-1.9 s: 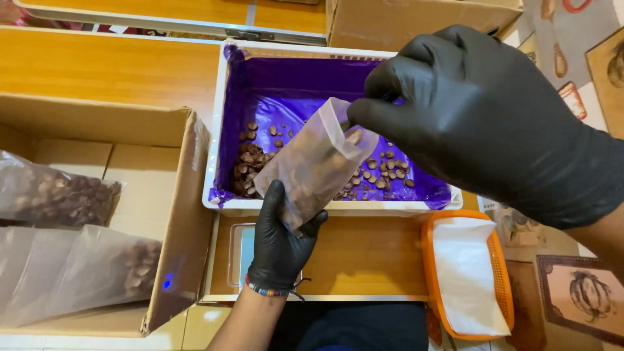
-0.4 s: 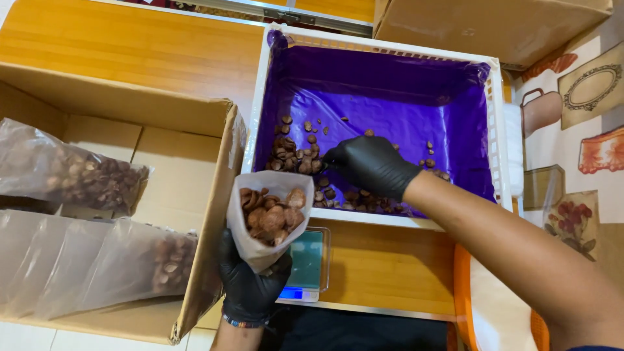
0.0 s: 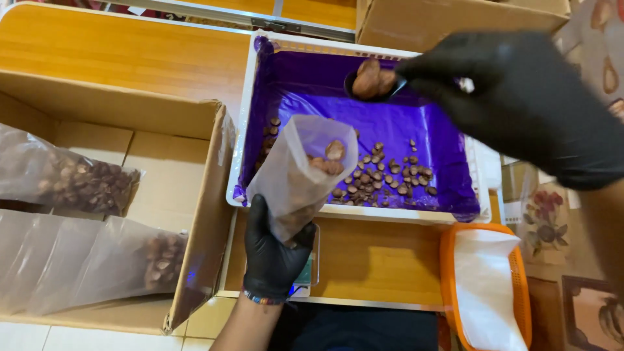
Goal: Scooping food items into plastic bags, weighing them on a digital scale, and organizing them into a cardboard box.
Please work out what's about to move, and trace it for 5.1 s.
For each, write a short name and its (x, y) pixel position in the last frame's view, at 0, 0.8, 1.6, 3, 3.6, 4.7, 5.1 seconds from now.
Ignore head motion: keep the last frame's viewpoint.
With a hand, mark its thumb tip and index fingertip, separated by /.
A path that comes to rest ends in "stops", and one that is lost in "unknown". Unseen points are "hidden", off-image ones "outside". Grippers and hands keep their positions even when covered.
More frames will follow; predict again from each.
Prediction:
translucent plastic bag of chocolate cereal: (302, 175) (314, 195) (346, 249) (289, 275) (294, 254) stops
black plastic spoon: (388, 84) (385, 172) (387, 213) stops
left hand: (261, 199)/(283, 180) (277, 205)/(302, 195) (313, 263)/(335, 241) (240, 298)/(230, 275) (246, 280)/(244, 268) (242, 284)/(242, 273) (246, 288)/(240, 275)
right hand: (408, 90)/(392, 74) (398, 180)/(389, 174) outside/(388, 297) (327, 256)/(316, 245) (346, 241)/(341, 223) (369, 259)/(367, 239) (365, 263)/(361, 247)

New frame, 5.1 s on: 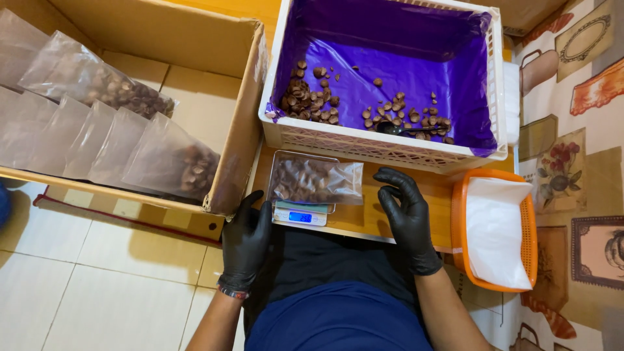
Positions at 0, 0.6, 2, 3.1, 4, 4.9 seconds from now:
translucent plastic bag of chocolate cereal: (315, 181) (315, 181) (316, 182) (389, 192) (418, 152) (413, 148)
left hand: (269, 204)/(263, 196) (269, 204)/(262, 195) (270, 207)/(264, 195) (381, 220)/(389, 141) (426, 158)/(421, 130) (418, 123)/(405, 103)
right hand: (382, 189)/(379, 174) (355, 197)/(360, 183) (353, 177)/(354, 183) (426, 189)/(420, 177) (444, 94)/(435, 94) (409, 82)/(409, 80)

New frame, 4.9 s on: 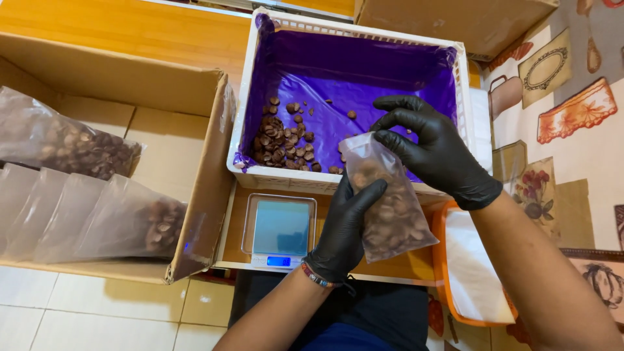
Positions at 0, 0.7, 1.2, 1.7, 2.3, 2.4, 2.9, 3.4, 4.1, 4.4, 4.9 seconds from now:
translucent plastic bag of chocolate cereal: (386, 198) (384, 229) (391, 292) (317, 263) (298, 226) (298, 225) (297, 226) (294, 227) stops
left hand: (389, 177)/(376, 150) (383, 254)/(382, 202) (357, 327)/(372, 274) (265, 292)/(269, 279) (241, 252)/(241, 247) (241, 251)/(241, 248) (244, 251)/(246, 250) (239, 250)/(244, 246) (240, 258)/(240, 248) (235, 268)/(231, 252) (235, 265)/(231, 251)
right hand: (377, 133)/(377, 131) (440, 208)/(408, 196) (423, 255)/(395, 247) (355, 243)/(341, 239) (344, 212)/(331, 202) (346, 212)/(332, 200) (339, 212)/(329, 199) (337, 233)/(331, 210) (357, 231)/(347, 211) (371, 224)/(365, 207) (367, 227)/(363, 208)

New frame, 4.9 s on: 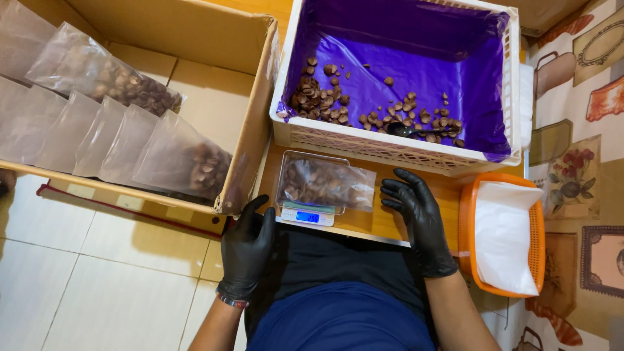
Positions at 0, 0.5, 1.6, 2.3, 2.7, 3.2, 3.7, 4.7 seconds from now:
translucent plastic bag of chocolate cereal: (328, 185) (328, 185) (370, 188) (411, 266) (402, 261) (409, 248) (405, 236) (409, 235)
left hand: (270, 212)/(266, 199) (273, 213)/(272, 196) (368, 248)/(335, 171) (385, 292)/(403, 243) (370, 282)/(386, 252) (380, 273)/(388, 242) (380, 261)/(383, 224) (384, 264)/(390, 237)
right hand: (400, 188)/(396, 171) (384, 205)/(382, 201) (390, 180)/(394, 185) (424, 221)/(396, 228) (435, 214)/(452, 220) (439, 215)/(437, 213) (444, 217)/(452, 220) (475, 258)/(459, 242)

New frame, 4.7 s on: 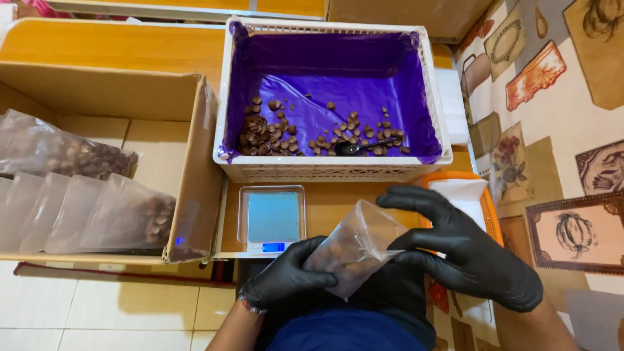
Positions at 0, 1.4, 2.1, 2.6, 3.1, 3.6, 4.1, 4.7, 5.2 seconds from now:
translucent plastic bag of chocolate cereal: (355, 248) (338, 289) (340, 277) (323, 245) (326, 252) (322, 276) (329, 274) (340, 280) (335, 290)
left hand: (338, 280)/(344, 252) (305, 306)/(327, 279) (303, 306)/(327, 268) (309, 285)/(317, 241) (312, 292)/(321, 244) (290, 306)/(316, 280) (299, 307)/(321, 270) (307, 312)/(328, 276) (304, 311)/(316, 289)
right hand: (400, 260)/(387, 247) (352, 245)/(339, 242) (361, 213)/(347, 204) (367, 257)/(361, 245) (364, 294)/(343, 248) (371, 269)/(365, 263) (362, 238)/(344, 188) (357, 230)/(339, 224) (351, 250)/(333, 246)

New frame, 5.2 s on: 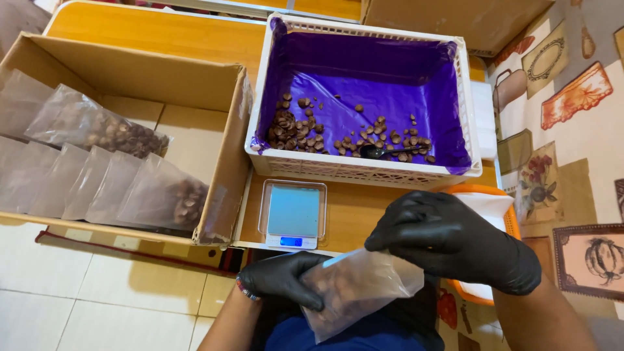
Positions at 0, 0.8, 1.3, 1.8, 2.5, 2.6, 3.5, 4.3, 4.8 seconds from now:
translucent plastic bag of chocolate cereal: (359, 290) (349, 256) (345, 272) (343, 280) (349, 284) (355, 289) (365, 242) (378, 271) (366, 281)
left hand: (322, 308)/(334, 288) (340, 292)/(350, 248) (320, 308)/(336, 275) (309, 314)/(334, 283) (313, 313)/(338, 287) (321, 315)/(341, 290) (353, 285)/(356, 238) (360, 313)/(370, 261) (352, 306)/(365, 272)
right hand: (386, 251)/(367, 246) (380, 285)/(377, 255) (398, 279)/(390, 266) (403, 281)/(389, 274) (391, 256)/(366, 211) (371, 260)/(344, 221) (442, 287)/(414, 239) (435, 317)/(426, 260) (401, 263)/(378, 223)

